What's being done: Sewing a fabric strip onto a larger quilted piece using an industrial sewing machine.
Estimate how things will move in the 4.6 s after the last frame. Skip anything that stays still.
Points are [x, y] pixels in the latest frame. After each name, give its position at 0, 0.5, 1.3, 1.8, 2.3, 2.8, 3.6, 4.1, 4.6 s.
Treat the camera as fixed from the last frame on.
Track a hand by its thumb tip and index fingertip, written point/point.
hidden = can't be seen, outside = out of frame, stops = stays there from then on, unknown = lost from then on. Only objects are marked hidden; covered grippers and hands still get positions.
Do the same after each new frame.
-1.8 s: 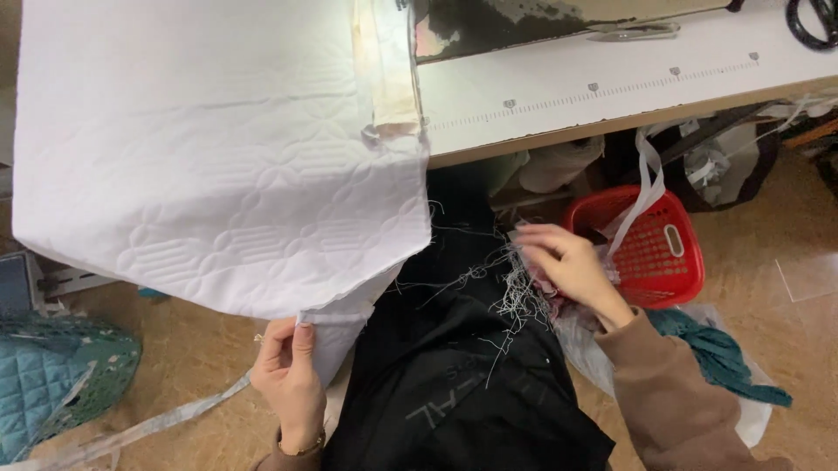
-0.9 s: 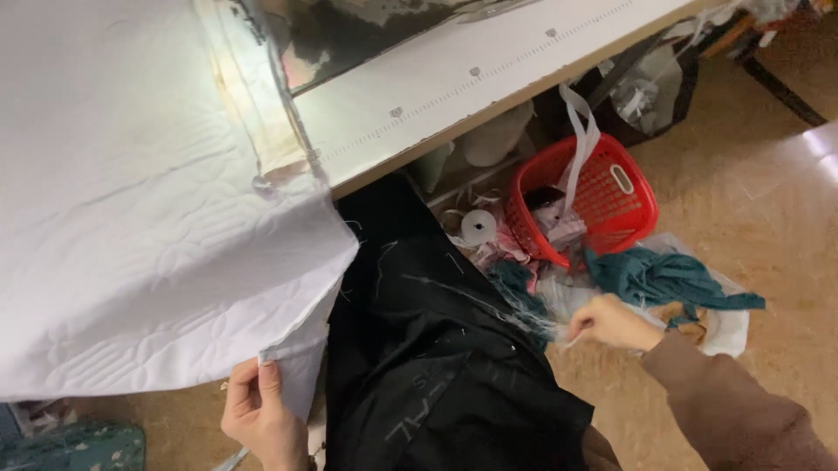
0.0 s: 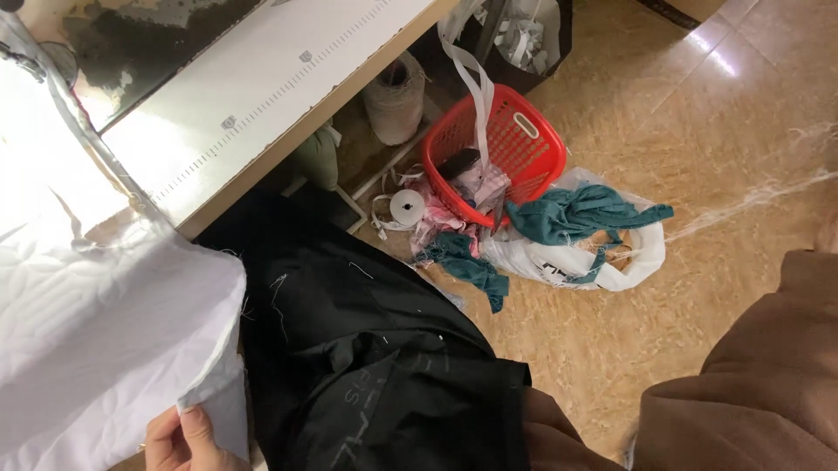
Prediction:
white quilted fabric piece: [105, 327] [91, 328] outside outside outside [25, 355] [13, 374] [3, 386] outside
tangle of white threads: [759, 198] [561, 228] stops
left hand: [188, 405]/[189, 406] [200, 400]/[199, 402] outside outside [332, 412]/[339, 423] [322, 417]/[330, 425] [323, 414]/[326, 416] [318, 419]/[325, 406] [312, 425]/[322, 414]
right hand: [822, 163]/[820, 161] [646, 218]/[641, 210] [284, 459]/[224, 421] outside/[282, 464] [197, 288]/[194, 259] [230, 251]/[251, 264] [261, 287]/[266, 290] [252, 309]/[257, 310] [253, 318]/[251, 314]

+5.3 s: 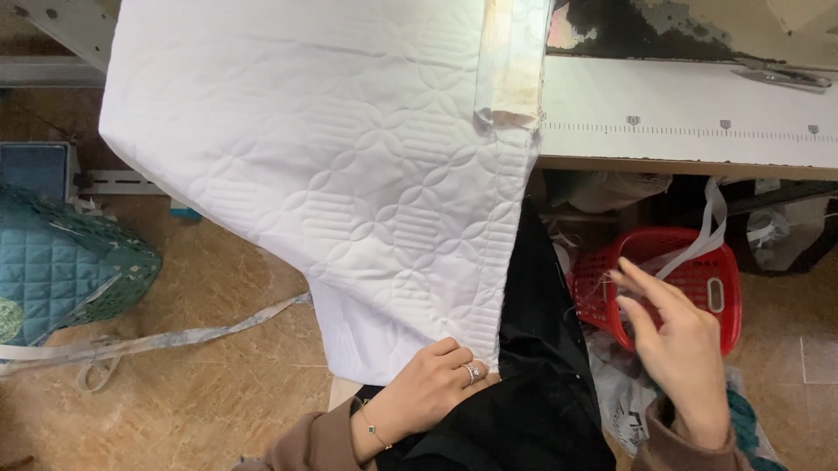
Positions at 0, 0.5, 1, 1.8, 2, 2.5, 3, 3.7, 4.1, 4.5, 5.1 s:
white quilted fabric piece: [334, 157] [337, 148] [338, 147] [345, 153] [339, 164] [234, 128] [132, 261] [243, 263] [357, 203] [374, 198] [362, 197]
left hand: [490, 377]/[492, 375] [489, 375]/[498, 373] [487, 372]/[497, 373] [472, 385]/[489, 382] [426, 424]/[415, 392] [323, 387]/[229, 415] [293, 332]/[240, 347] outside outside/[246, 457] [328, 392]/[297, 415] [290, 381]/[285, 418]
right hand: [624, 297]/[620, 263] [503, 179]/[504, 187] [588, 214]/[592, 217] [505, 290]/[499, 253] [407, 375]/[396, 336] [98, 264]/[105, 305] outside [405, 82]/[372, 113] [527, 226]/[532, 241] [487, 316]/[482, 293] [562, 255]/[572, 263]

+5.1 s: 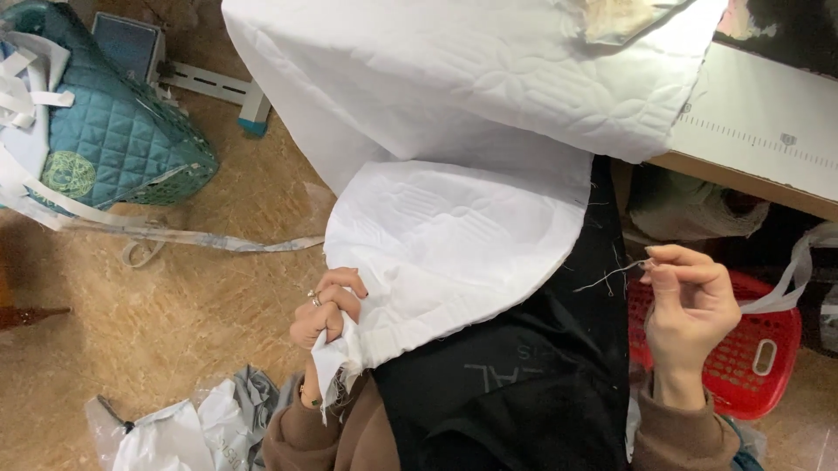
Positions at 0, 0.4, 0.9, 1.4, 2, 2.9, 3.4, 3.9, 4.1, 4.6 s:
white quilted fabric piece: [458, 144] [461, 144] [454, 143] [444, 147] [440, 146] [436, 149] [451, 145] [460, 140] [465, 137] [469, 126]
left hand: [340, 307]/[326, 341] [347, 305]/[330, 340] [339, 318]/[323, 342] [301, 319]/[314, 338] [312, 323]/[325, 342] [297, 353]/[319, 349] [374, 336]/[348, 362] [392, 327]/[374, 355] [433, 375]/[437, 318] [511, 340]/[517, 353]
right hand: [650, 263]/[659, 274] [532, 319]/[534, 307] [519, 302]/[515, 302] [619, 311]/[614, 275] [390, 362]/[397, 352] [720, 303]/[729, 328] [612, 264]/[614, 248] [553, 284]/[593, 223] [518, 354]/[540, 318] [571, 344]/[575, 331]

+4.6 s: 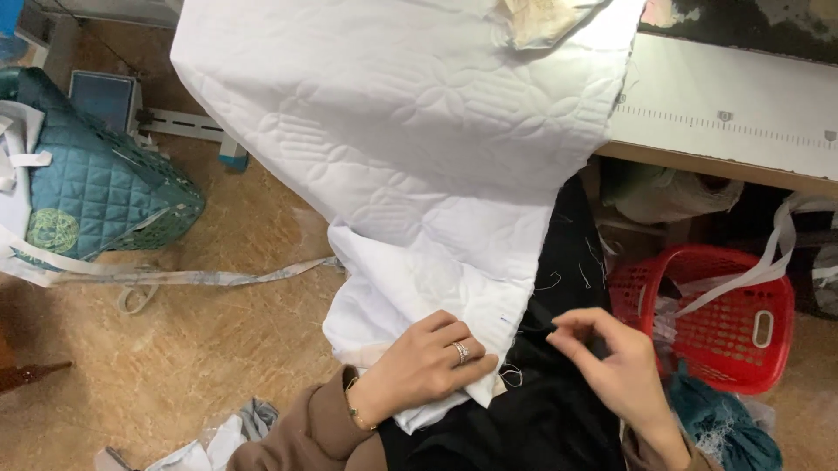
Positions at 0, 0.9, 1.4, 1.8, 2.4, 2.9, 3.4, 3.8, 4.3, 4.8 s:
white quilted fabric piece: [419, 144] [427, 146] [421, 142] [420, 141] [409, 67] [419, 8] outside outside outside outside
left hand: [484, 346]/[491, 358] [486, 347]/[493, 361] [486, 346]/[491, 361] [485, 347]/[493, 362] [380, 95]/[383, 79] [591, 155]/[567, 152] [570, 163]/[542, 169] [562, 161]/[536, 169] [561, 161]/[532, 170] [574, 187]/[593, 134]
right hand: [547, 341]/[550, 329] [540, 283]/[541, 286] [723, 286]/[720, 288] [648, 287]/[680, 250] [498, 227]/[500, 214] [514, 286]/[513, 288] [584, 119]/[595, 113] [589, 102]/[589, 107] [662, 134]/[669, 148] [682, 158]/[685, 140]

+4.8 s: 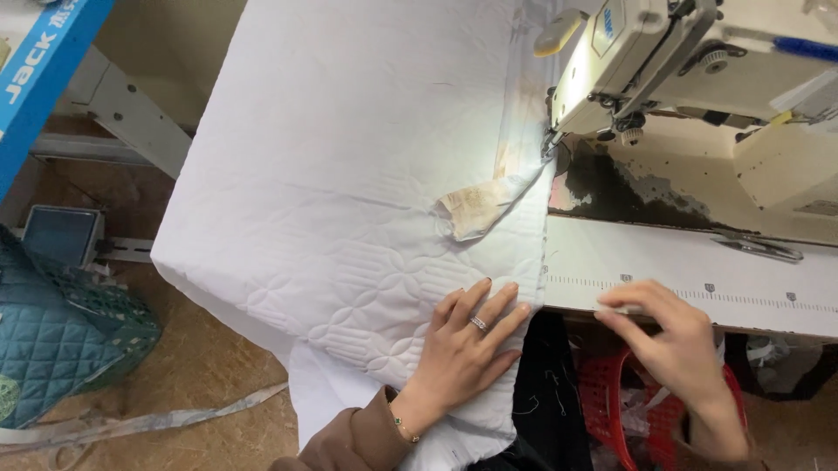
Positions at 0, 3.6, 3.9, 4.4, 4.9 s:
white quilted fabric piece: [354, 235] [356, 217] stops
long grey patterned fabric strip: [164, 420] hidden [464, 349] [435, 375] [485, 336]

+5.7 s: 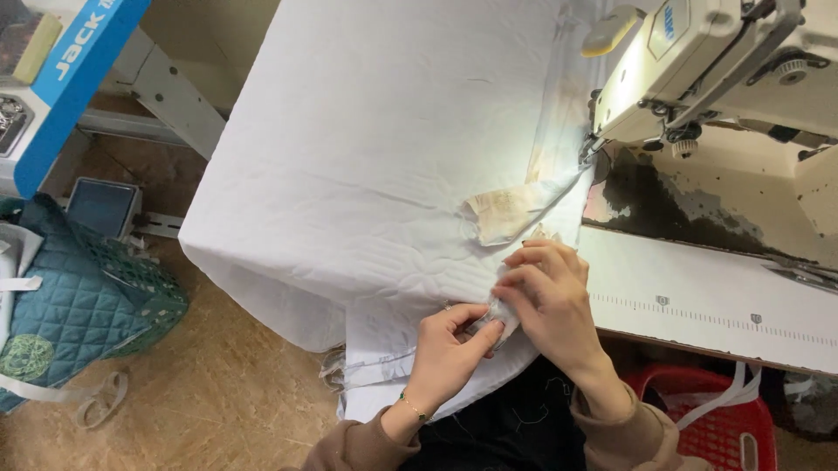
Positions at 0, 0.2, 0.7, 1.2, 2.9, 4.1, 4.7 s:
long grey patterned fabric strip: [498, 318] [504, 310] [499, 321] [492, 326] hidden [445, 331] [425, 371]
left hand: [500, 326]/[499, 318] [498, 326]/[498, 317] [497, 330]/[499, 317] [486, 336]/[489, 322] unknown
right hand: [499, 286]/[510, 282] [556, 245]/[570, 248] [575, 311]/[574, 303] [605, 291]/[606, 292] unknown

